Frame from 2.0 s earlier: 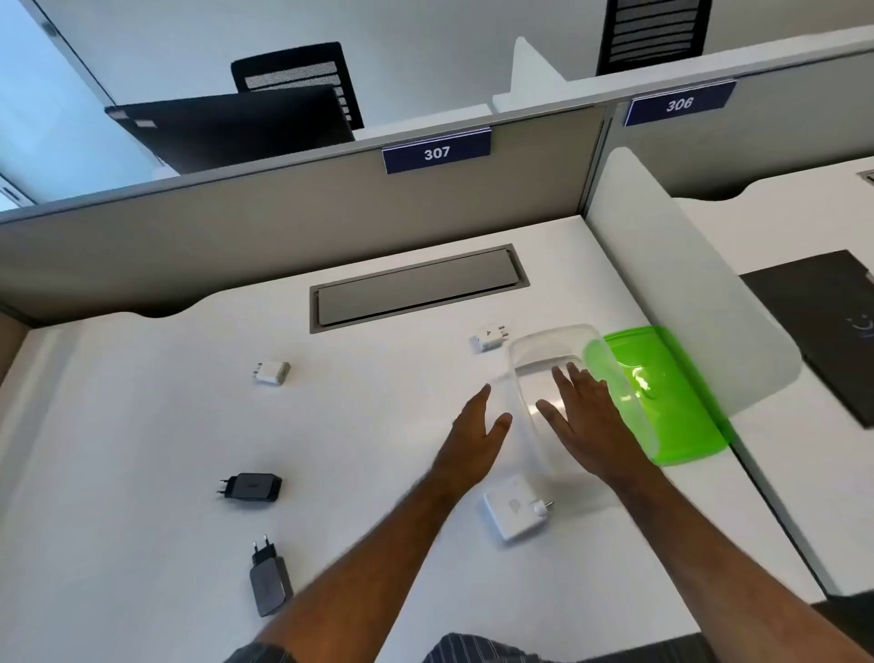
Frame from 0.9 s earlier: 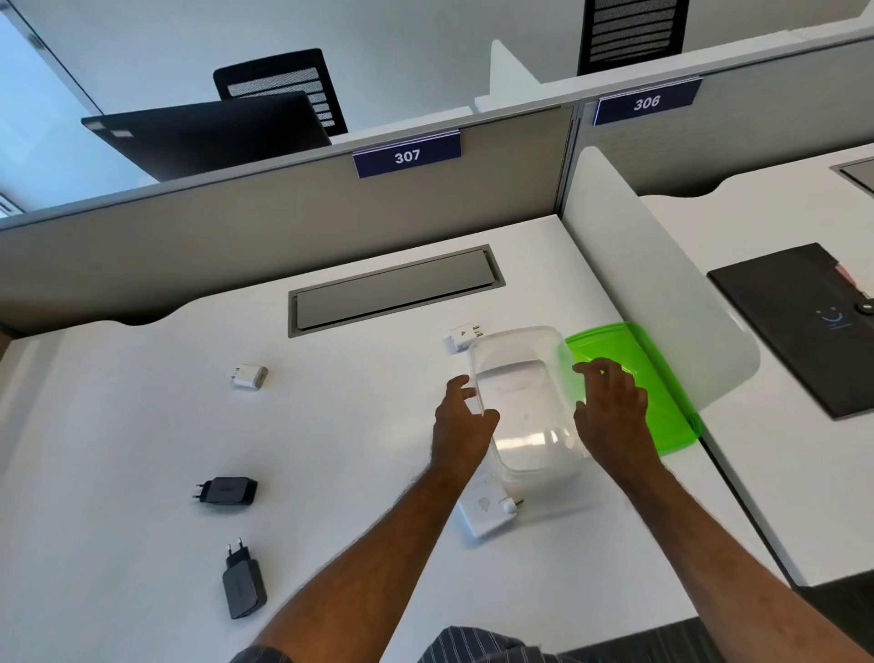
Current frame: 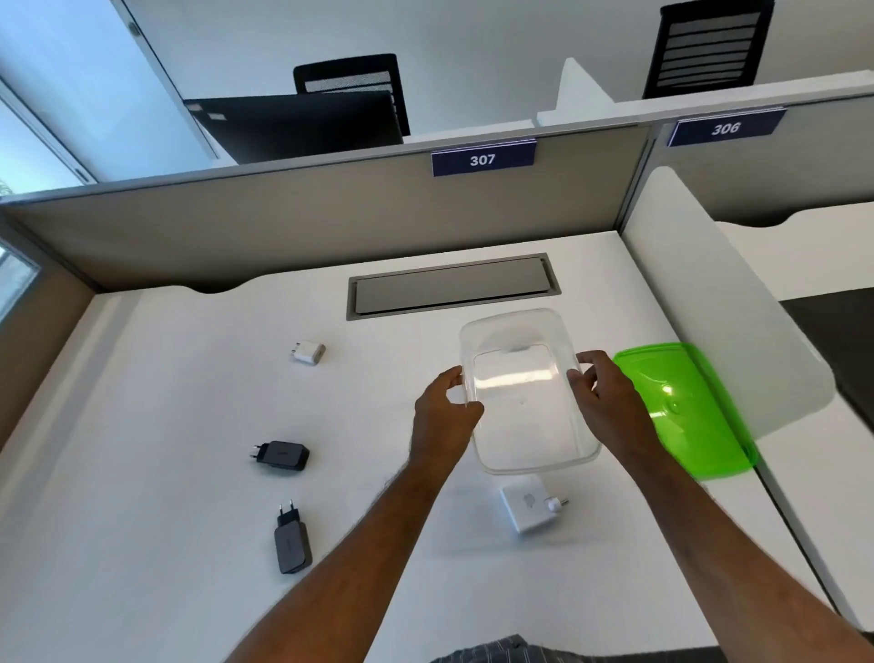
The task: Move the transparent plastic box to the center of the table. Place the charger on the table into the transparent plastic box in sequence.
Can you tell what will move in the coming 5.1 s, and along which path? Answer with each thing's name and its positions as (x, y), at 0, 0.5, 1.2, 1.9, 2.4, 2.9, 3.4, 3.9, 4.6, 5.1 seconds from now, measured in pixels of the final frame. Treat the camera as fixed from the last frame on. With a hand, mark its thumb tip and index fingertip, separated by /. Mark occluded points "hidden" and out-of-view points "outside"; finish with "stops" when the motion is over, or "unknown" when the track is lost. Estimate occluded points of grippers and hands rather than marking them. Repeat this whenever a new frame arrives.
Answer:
transparent plastic box: (527, 391) (433, 409) (367, 444) (367, 447) (364, 445) (371, 445) (374, 444) (379, 445) (385, 436) (385, 436)
large white square charger: (529, 504) (529, 504) (529, 504) (529, 504) (529, 504) (529, 504) (515, 497) (474, 460) (371, 485) (374, 490)
left hand: (481, 407)/(464, 369) (381, 427)/(378, 389) (320, 463)/(317, 428) (312, 468)/(312, 429) (318, 466)/(313, 432) (321, 463)/(315, 432) (324, 460)/(317, 430) (327, 453)/(323, 427) stops
right hand: (571, 374)/(575, 364) (475, 390)/(481, 386) (410, 424)/(419, 421) (405, 430)/(412, 422) (463, 478)/(469, 444) (480, 499)/(483, 459) (510, 523)/(507, 482) (457, 478)/(464, 444) (342, 498)/(363, 465) (349, 488)/(368, 467)

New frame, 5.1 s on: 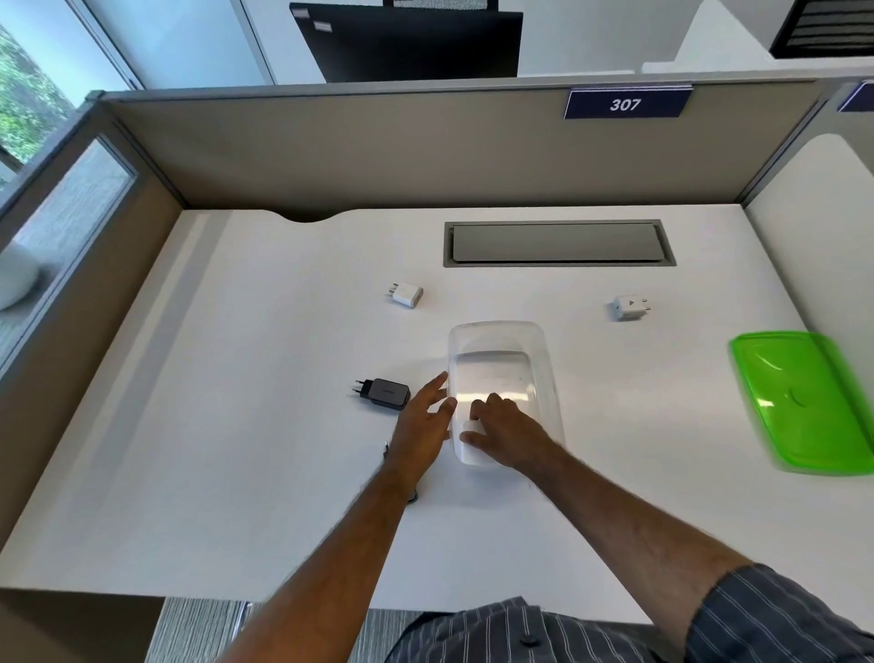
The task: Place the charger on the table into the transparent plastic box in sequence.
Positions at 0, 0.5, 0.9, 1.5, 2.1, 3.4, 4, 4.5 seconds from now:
black charger: (410, 492) (410, 492) (410, 492) (393, 469) (419, 405) (480, 407) stops
left hand: (448, 398)/(443, 372) (387, 416)/(378, 387) (344, 450)/(321, 421) (343, 464)/(319, 432) (348, 435)/(323, 407) stops
right hand: (465, 434)/(479, 416) (459, 410)/(467, 397) (397, 446)/(393, 427) (386, 492)/(382, 458) (407, 421)/(400, 378) (477, 399)/(462, 387) (367, 388)/(358, 355) (383, 399)/(365, 378)

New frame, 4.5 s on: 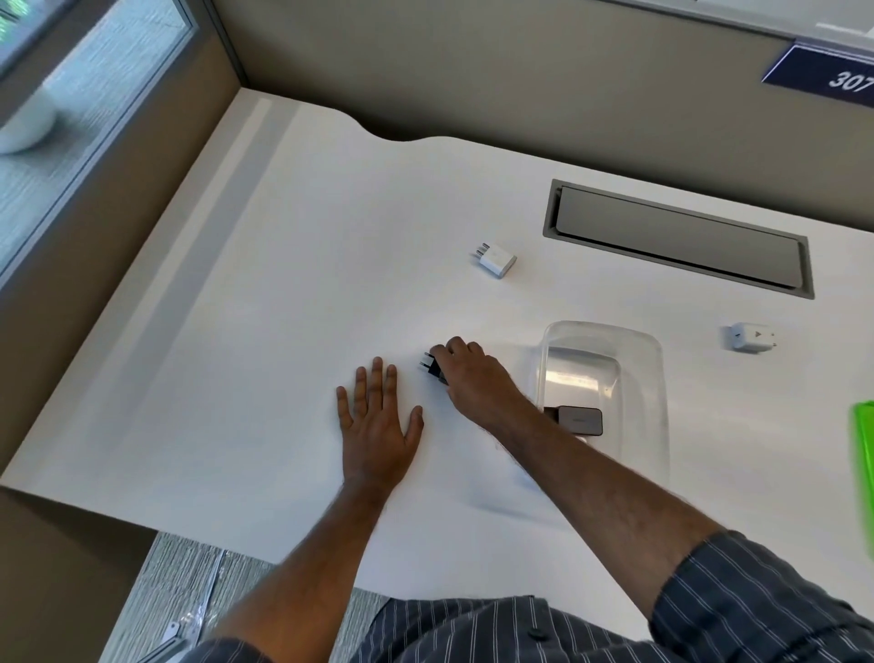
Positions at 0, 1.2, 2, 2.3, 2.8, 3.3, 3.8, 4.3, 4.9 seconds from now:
black charger: (442, 369) (597, 349) (566, 391) (570, 393) stops
small white charger: (497, 260) (497, 260) (497, 260) (497, 260) (497, 260) (498, 259) (493, 260) (521, 249) (603, 346)
left hand: (411, 407)/(384, 368) (412, 410)/(385, 369) (412, 410)/(386, 368) (412, 410)/(387, 369) (423, 371)/(405, 338) (424, 360)/(406, 326) (424, 361)/(405, 327) (425, 361)/(406, 328) (429, 373)/(412, 332)
right hand: (456, 381)/(440, 353) (596, 372)/(593, 323) (577, 400)/(547, 373) (577, 388)/(555, 373) (560, 304)/(558, 296) (508, 277)/(508, 240) (502, 272)/(507, 247) (523, 265)/(534, 232) (600, 368)/(614, 335)

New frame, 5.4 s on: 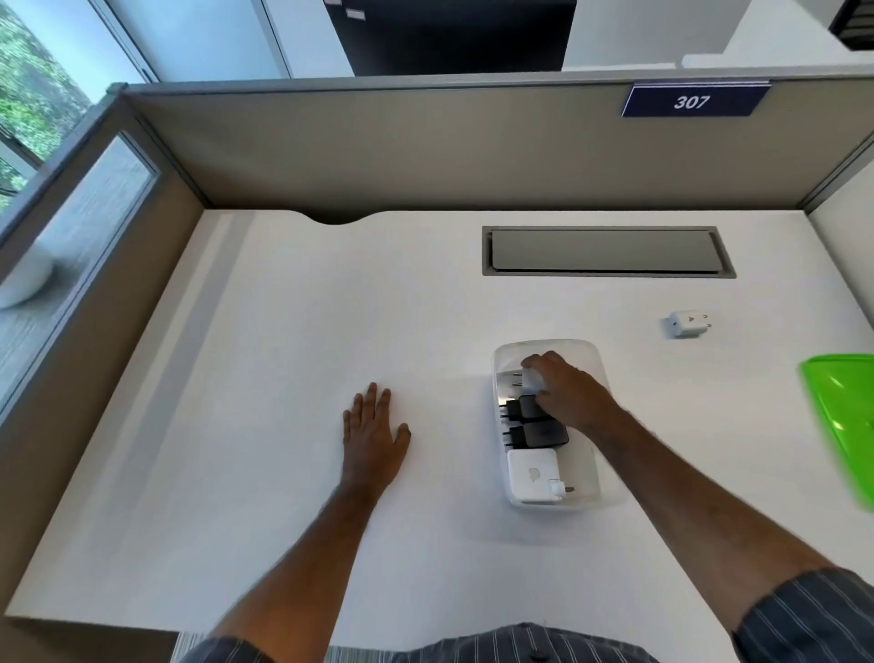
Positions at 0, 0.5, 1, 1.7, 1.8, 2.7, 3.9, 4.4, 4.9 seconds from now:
small white charger: (687, 324) (687, 324) (687, 324) (687, 324) (687, 324) (690, 323) (676, 337) (590, 388) (569, 443)
left hand: (401, 425)/(381, 389) (401, 426)/(381, 390) (416, 437)/(396, 399) (461, 456)/(434, 416) stops
right hand: (547, 395)/(527, 369) (539, 388)/(520, 368) (545, 389)/(533, 374) (636, 400)/(639, 371) (649, 406)/(656, 372) (690, 376)/(700, 334) (686, 352)/(681, 330) (606, 409)/(594, 369) (591, 461)/(582, 439)

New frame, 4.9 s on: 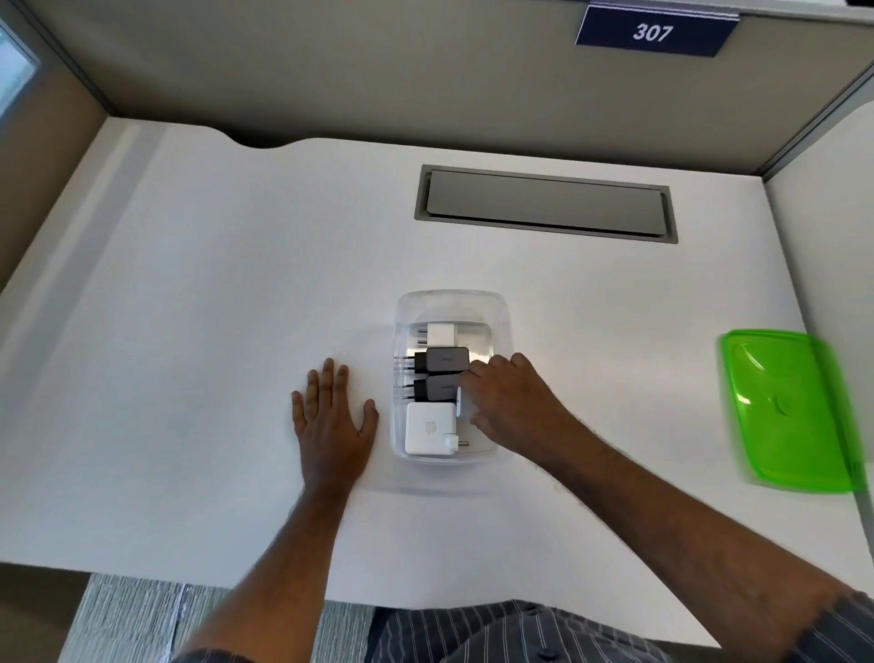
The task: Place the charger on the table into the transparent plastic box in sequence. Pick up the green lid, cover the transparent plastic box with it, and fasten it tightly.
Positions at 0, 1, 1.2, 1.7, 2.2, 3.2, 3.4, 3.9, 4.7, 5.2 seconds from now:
green plastic lid: (787, 409) (787, 409) (787, 409) (787, 409) (787, 409) (779, 403) (784, 403) (801, 399) (725, 379) (582, 398)
small white charger: (471, 402) (472, 415) (477, 419) (477, 419) (477, 419) (477, 419) (477, 419) (477, 419) (477, 419) hidden
left hand: (364, 405)/(339, 369) (363, 409)/(337, 373) (352, 396)/(340, 360) (436, 349)/(430, 306) (594, 378)/(591, 330) (788, 428)/(752, 390) (779, 407)/(743, 382) (777, 401)/(775, 387) (669, 376)/(685, 371) (491, 396)/(530, 373)
right hand: (485, 420)/(479, 398) (472, 406)/(469, 389) (471, 395)/(479, 381) (585, 396)/(603, 365) (705, 434)/(730, 410) (790, 469)/(819, 456) (816, 463)/(822, 456) (865, 444)/outside (859, 396)/(795, 395) (658, 399)/(653, 387)

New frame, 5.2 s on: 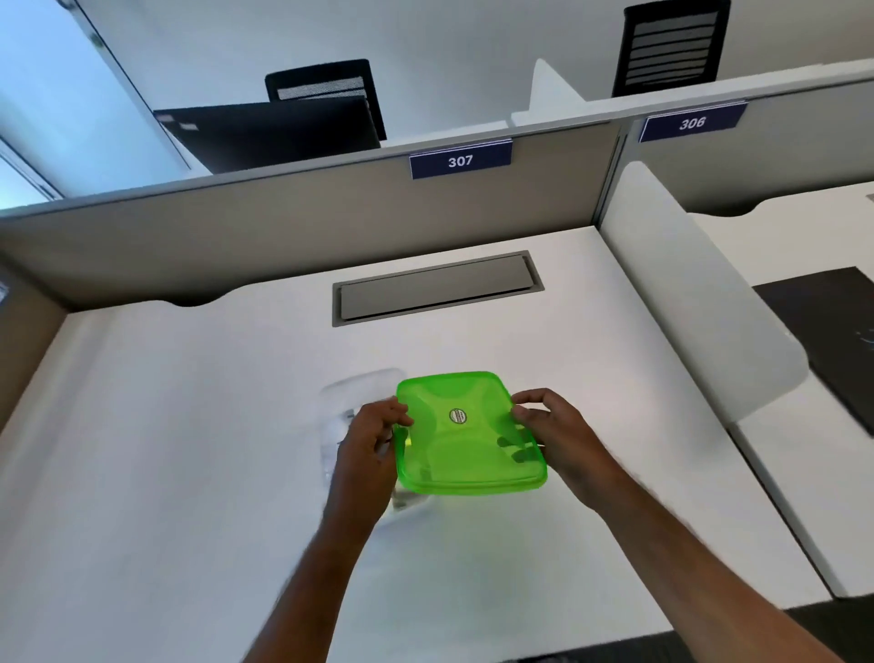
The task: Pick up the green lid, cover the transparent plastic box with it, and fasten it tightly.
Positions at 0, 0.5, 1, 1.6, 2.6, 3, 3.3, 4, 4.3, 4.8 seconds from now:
transparent plastic box: (369, 431) (369, 431) (369, 431) (369, 431) (369, 431) (369, 431) (378, 452) stops
green plastic lid: (466, 432) (390, 466) (368, 460) (375, 447) (380, 451) (382, 451) (382, 450) (378, 447) stops
left hand: (387, 450)/(402, 422) (309, 466)/(317, 441) (299, 440)/(293, 420) (317, 400)/(316, 392) (324, 399)/(322, 392) (326, 399)/(323, 392) (328, 404)/(321, 394) (334, 491)/(326, 518) (337, 505)/(343, 550) (341, 509)/(339, 548)
right hand: (511, 414)/(509, 406) (427, 444)/(431, 416) (397, 435)/(399, 406) (401, 419)/(402, 392) (367, 392)/(383, 361) (366, 398)/(384, 365) stops

